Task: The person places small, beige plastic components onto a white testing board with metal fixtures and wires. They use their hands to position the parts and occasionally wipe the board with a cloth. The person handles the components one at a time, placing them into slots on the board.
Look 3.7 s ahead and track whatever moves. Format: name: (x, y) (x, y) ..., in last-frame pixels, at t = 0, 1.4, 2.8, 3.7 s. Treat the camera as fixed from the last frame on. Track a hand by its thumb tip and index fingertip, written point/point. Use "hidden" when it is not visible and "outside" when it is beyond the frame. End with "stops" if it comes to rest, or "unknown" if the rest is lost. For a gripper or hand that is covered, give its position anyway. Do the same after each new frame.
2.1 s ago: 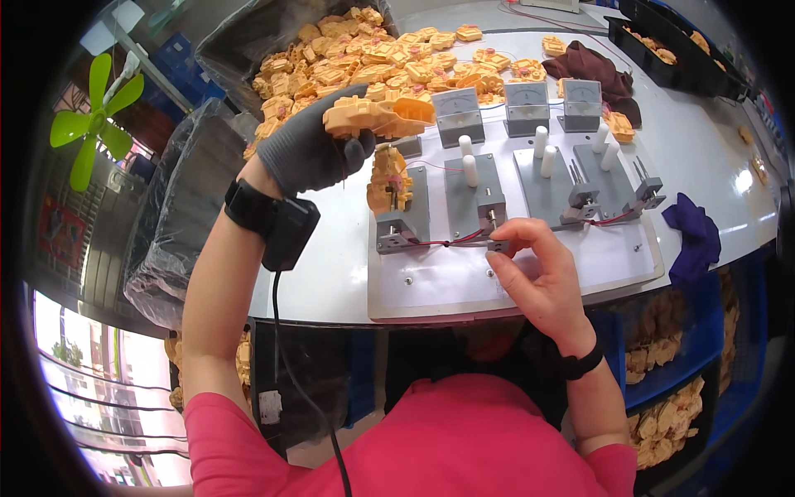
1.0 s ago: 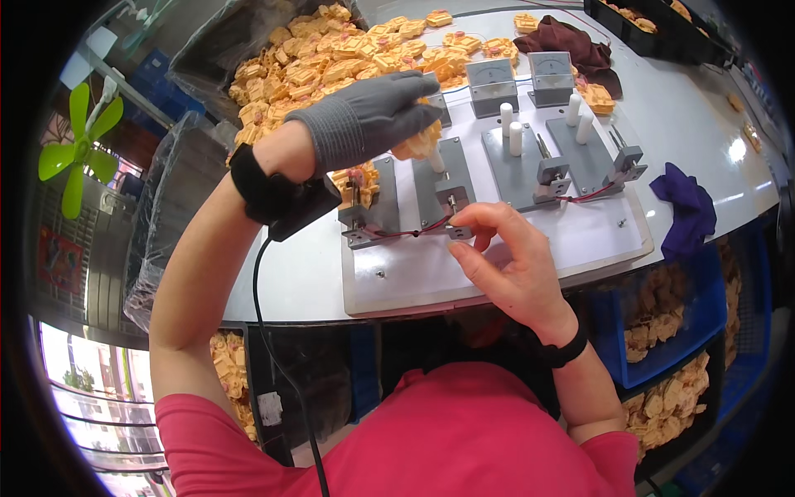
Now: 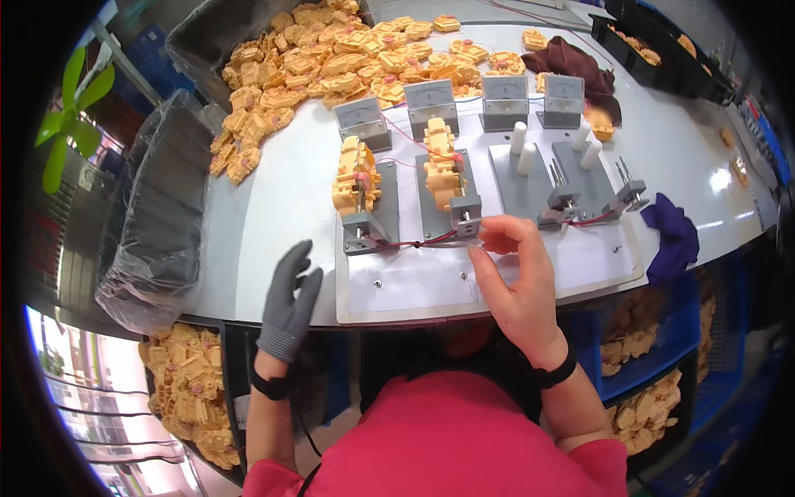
beige plastic gearbox: (244, 163) (250, 162) (245, 206) (255, 304)
left hand: (317, 275)/(306, 244) (271, 177)/(253, 158) (241, 205)/(243, 192) (291, 314)/(277, 280)
right hand: (476, 255)/(487, 223) (484, 276)/(487, 260) (507, 262)/(504, 250) (443, 197)/(452, 175)

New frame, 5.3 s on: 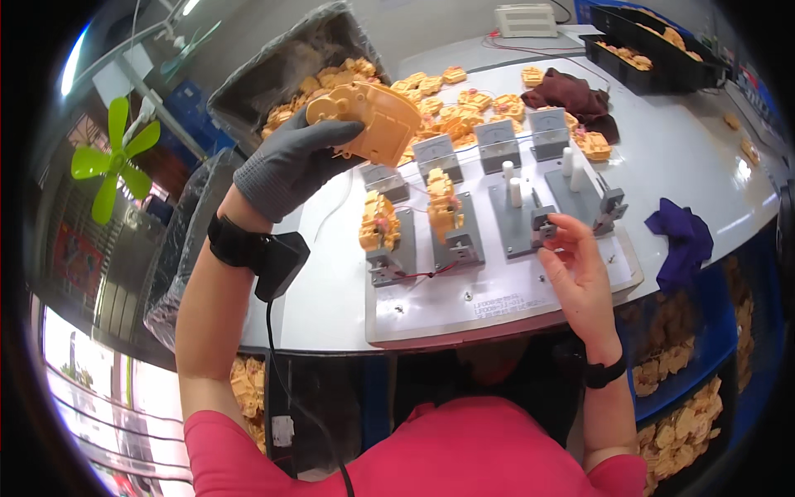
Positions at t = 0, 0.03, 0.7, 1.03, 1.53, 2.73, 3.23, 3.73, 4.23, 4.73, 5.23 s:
beige plastic gearbox: (366, 122) (377, 118) (481, 129) (504, 161) (517, 184) (514, 190) stops
purple cloth: (682, 239) (682, 239) (682, 239) (682, 239) (682, 239) (682, 239) (682, 239) (682, 239) (679, 242) (668, 67) (649, 166)
left hand: (352, 123)/(366, 96) (363, 122)/(374, 91) (449, 129)/(472, 106) (487, 159)/(504, 153) (496, 173)/(525, 175) (328, 318)/(324, 300) (339, 321)/(345, 313) (335, 327)/(356, 317) (327, 323)/(330, 313) (336, 319)/(329, 307) (325, 330)/(320, 319)
right hand: (548, 257)/(556, 218) (546, 258)/(553, 219) (536, 267)/(550, 243) (539, 265)/(550, 243) (540, 266)/(551, 243) (554, 258)/(573, 220) (567, 259)/(584, 220) (617, 256)/(625, 221) (691, 255)/(694, 245) (715, 72)/(713, 65) (585, 110)/(585, 75)

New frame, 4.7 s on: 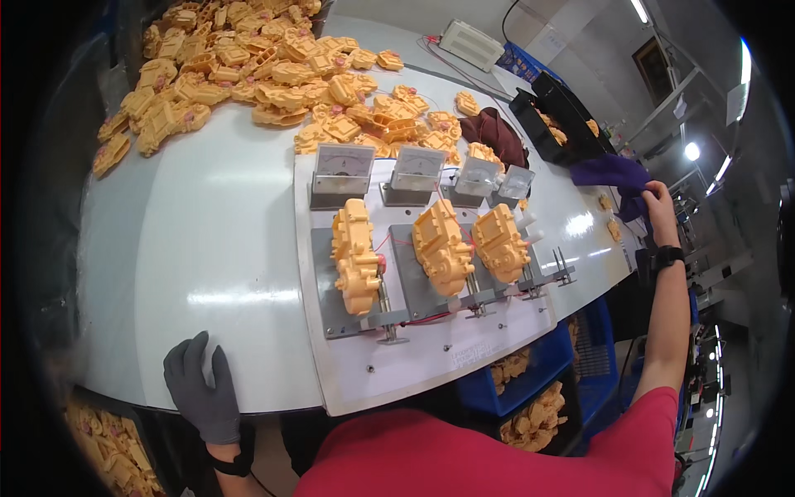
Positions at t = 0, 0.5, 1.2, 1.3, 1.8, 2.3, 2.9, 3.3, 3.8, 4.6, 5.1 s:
purple cloth: (614, 178) (554, 231) stops
dark brown cloth: (496, 135) (491, 138) (450, 127) (436, 120) (322, 86) (540, 33) (374, 87) (342, 46) (606, 111) (561, 228) (561, 228)
beige plastic gearbox: (523, 205) (523, 205) (523, 205) (523, 205) (523, 205) (523, 205) (523, 205) (523, 205) (523, 205) (513, 196) (542, 162)
beige plastic gearbox: hidden (310, 146) (310, 146) (289, 151) (149, 233) (89, 278) stops
beige plastic gearbox: hidden hidden hidden hidden (219, 198) (144, 297) stops
left hand: (214, 356)/(201, 338) (195, 369)/(184, 352) (212, 368)/(201, 349) (213, 367)/(203, 349) (225, 358)/(202, 327) (175, 357)/(125, 308) (175, 353)/(128, 309) (172, 345)/(126, 303) (159, 339)/(122, 299) (150, 342)/(115, 304) (175, 344)/(131, 302)
right hand: (641, 194)/(641, 188) (505, 158)/(518, 129) (454, 121)/(437, 113) (436, 110)/(418, 101) (351, 58)/(328, 51) (585, 17)/(588, 10) (384, 68)/(351, 57) outside (673, 57)/(662, 49) (509, 209)/(502, 180) (544, 151)/(541, 147)

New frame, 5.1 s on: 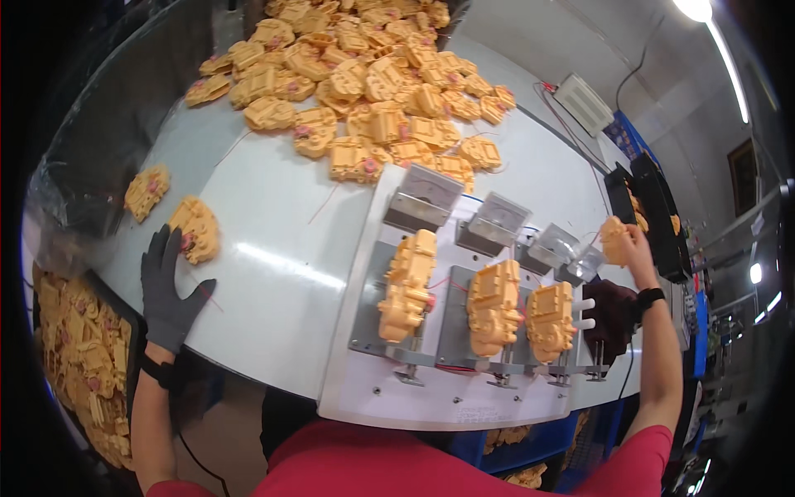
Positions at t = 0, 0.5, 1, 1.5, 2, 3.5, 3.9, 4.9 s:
dark brown cloth: (610, 317) (610, 317) (610, 317) (605, 320) (563, 134) hidden hidden (601, 312)
beige plastic gearbox: (615, 241) (390, 90) (352, 117) (352, 117) (352, 117) hidden hidden hidden
left hand: (202, 286)/(175, 232) (213, 288)/(179, 231) (190, 276)/(169, 229) (186, 274)/(165, 228) (201, 291)/(170, 234) (266, 324)/(271, 290) (243, 292)/(246, 259) (206, 297)/(192, 260)
right hand: (619, 230)/(618, 225) (402, 91)/(405, 72) (657, 223)/(652, 205) (611, 308)/(620, 296) (596, 148)/(592, 140) unknown

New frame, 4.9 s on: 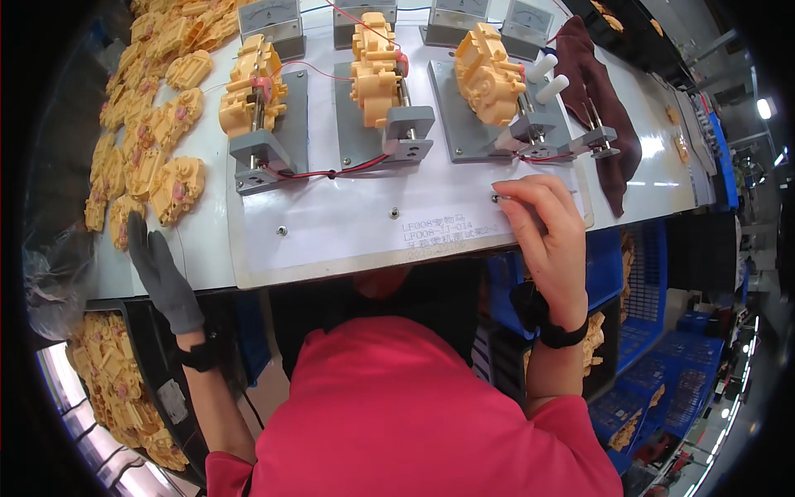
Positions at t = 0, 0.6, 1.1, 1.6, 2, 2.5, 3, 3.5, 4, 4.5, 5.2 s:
left hand: (156, 238)/(137, 215) (289, 247)/(278, 218) (291, 246)/(282, 230) (295, 246)/(285, 235) (289, 240)/(282, 229) (289, 238)/(282, 222) (291, 236)/(282, 220) (296, 243)/(287, 228) (295, 246)/(286, 225) (295, 244)/(284, 224) (276, 249)/(267, 230)
right hand: (510, 206)/(508, 192) (484, 221)/(487, 200) (417, 222)/(416, 208) (425, 225)/(428, 197) (417, 235)/(423, 218) (299, 285)/(289, 262) (313, 246)/(313, 192) (297, 243)/(301, 163) (301, 248)/(303, 168) (304, 254)/(300, 178) (285, 254)/(272, 178)

